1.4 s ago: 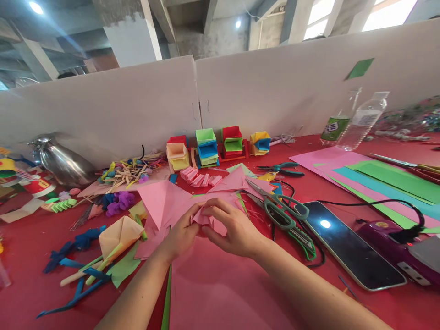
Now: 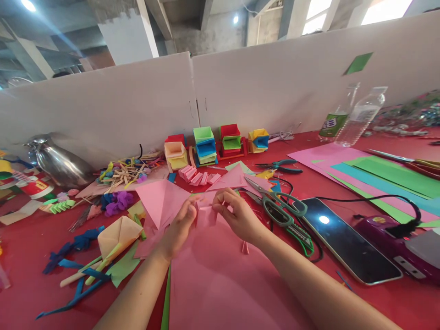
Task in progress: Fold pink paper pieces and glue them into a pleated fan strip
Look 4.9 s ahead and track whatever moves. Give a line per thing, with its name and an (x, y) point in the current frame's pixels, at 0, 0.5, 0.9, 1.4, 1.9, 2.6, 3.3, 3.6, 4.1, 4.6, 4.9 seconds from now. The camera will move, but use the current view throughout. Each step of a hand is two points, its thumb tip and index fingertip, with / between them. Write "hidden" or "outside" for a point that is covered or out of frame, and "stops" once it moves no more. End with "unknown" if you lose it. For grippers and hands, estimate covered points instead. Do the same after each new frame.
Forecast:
small pink paper square: (206, 214) (210, 207) (207, 208) (207, 212) (206, 205) (209, 215) (208, 217) (208, 218) (206, 221) (209, 222) (210, 223)
left hand: (193, 205)/(201, 198) (204, 210)/(207, 202) (200, 206)/(202, 202) (199, 205)/(199, 207) (191, 202)/(193, 193) (204, 208)/(208, 203) (205, 208)/(211, 204) (203, 208)/(209, 209) (201, 208)/(207, 207) (203, 210)/(212, 211) (206, 213)/(210, 217)
right hand: (216, 203)/(218, 211) (220, 199)/(220, 205) (215, 201)/(215, 203) (214, 205)/(212, 205) (218, 199)/(221, 199) (214, 205)/(215, 211) (211, 210)/(206, 212) (212, 210)/(209, 214) (210, 212)/(212, 213) (215, 211)/(217, 214) (214, 211)/(216, 215)

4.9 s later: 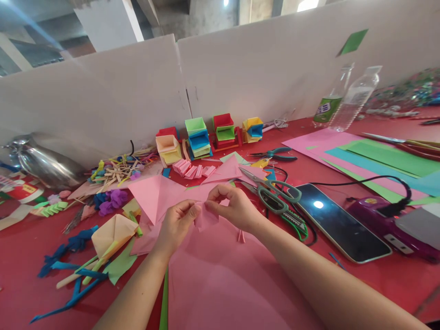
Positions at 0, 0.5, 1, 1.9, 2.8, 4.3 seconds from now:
small pink paper square: (205, 215) (203, 210) (200, 212) (200, 215) (204, 212) (203, 203)
left hand: (200, 205)/(205, 209) (191, 198)/(201, 192) (195, 200)/(202, 198) (195, 201)/(201, 200) (201, 206)/(203, 201) (199, 203)/(201, 200)
right hand: (208, 203)/(211, 206) (207, 200)/(207, 200) (203, 209)/(201, 209) (203, 208)/(201, 207) (207, 203)/(210, 205) (210, 196)/(211, 201)

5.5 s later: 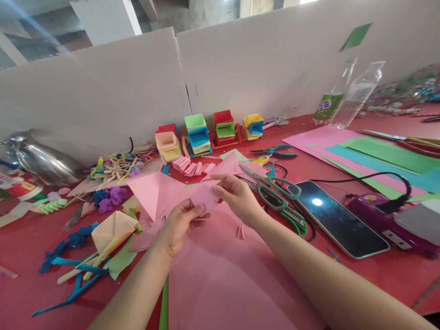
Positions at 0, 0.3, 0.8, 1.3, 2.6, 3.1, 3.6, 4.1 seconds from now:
small pink paper square: (204, 197) (201, 196) (201, 194) (198, 195) (197, 194) (195, 192) (196, 195) (194, 196)
left hand: (206, 204)/(204, 200) (200, 199)/(200, 204) (204, 202)/(202, 208) (204, 202)/(190, 186) (202, 202)/(199, 202) (202, 204)/(193, 183) (197, 205)/(191, 183) (192, 202)/(193, 187)
right hand: (211, 188)/(209, 180) (203, 201)/(213, 203) (207, 197)/(217, 195) (207, 197)/(214, 200) (208, 199)/(201, 200) (206, 202)/(196, 188) (207, 200)/(196, 183) (203, 202)/(193, 189)

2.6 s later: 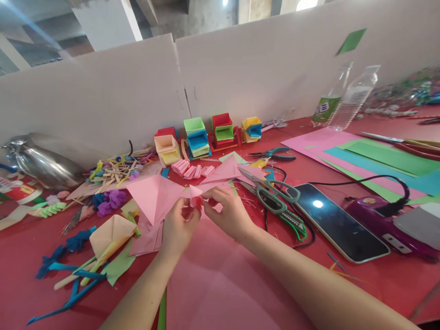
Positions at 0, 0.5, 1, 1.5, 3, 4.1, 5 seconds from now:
small pink paper square: (195, 197) (194, 195) (195, 198) (192, 199) (200, 199) stops
left hand: (200, 205)/(197, 205) (200, 207)/(192, 186) (196, 208)/(189, 186) (191, 205)/(191, 190) (200, 204)/(195, 192) (196, 201)/(200, 196) (200, 205)/(203, 195)
right hand: (206, 202)/(199, 204) (204, 206)/(194, 191) (206, 203)/(194, 187) (201, 206)/(192, 192) (209, 192)/(207, 194) (207, 194)/(203, 195) (207, 196)/(208, 199)

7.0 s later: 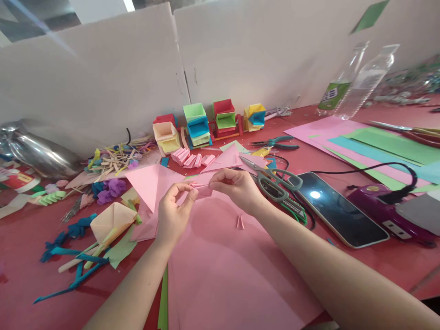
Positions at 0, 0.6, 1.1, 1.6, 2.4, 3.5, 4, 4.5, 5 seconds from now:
small pink paper square: (201, 188) (205, 191) (206, 197) (206, 197) (209, 196) (204, 197) (204, 196) (203, 190) (203, 189)
left hand: (197, 189)/(193, 190) (200, 191)/(201, 186) (200, 191)/(205, 187) (205, 195)/(208, 191) (209, 196)/(213, 199) (197, 188)/(206, 196) (206, 194)/(212, 195) (203, 195)/(200, 183) (200, 192)/(202, 194)
right hand: (211, 185)/(213, 186) (209, 187)/(209, 190) (207, 187)/(209, 193) (210, 186)/(210, 193) (208, 185)/(211, 193) (206, 189)/(202, 191) (208, 185)/(206, 192) (210, 183)/(211, 191) (207, 187)/(206, 188)

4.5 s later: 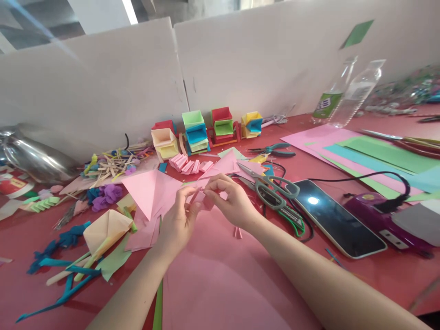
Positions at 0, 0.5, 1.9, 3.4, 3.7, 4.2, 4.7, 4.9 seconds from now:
small pink paper square: (200, 198) (200, 196) (198, 198) (198, 210) (182, 202) stops
left hand: (200, 203)/(197, 190) (197, 199)/(199, 202) (191, 196)/(184, 193) (195, 195)/(204, 190) (178, 188)/(182, 183) stops
right hand: (207, 190)/(208, 199) (204, 195)/(203, 195) (208, 190)/(208, 196) (203, 196)/(205, 203) (216, 169)/(215, 168) (204, 168)/(202, 164) (213, 171)/(211, 167) (218, 173)/(212, 170)

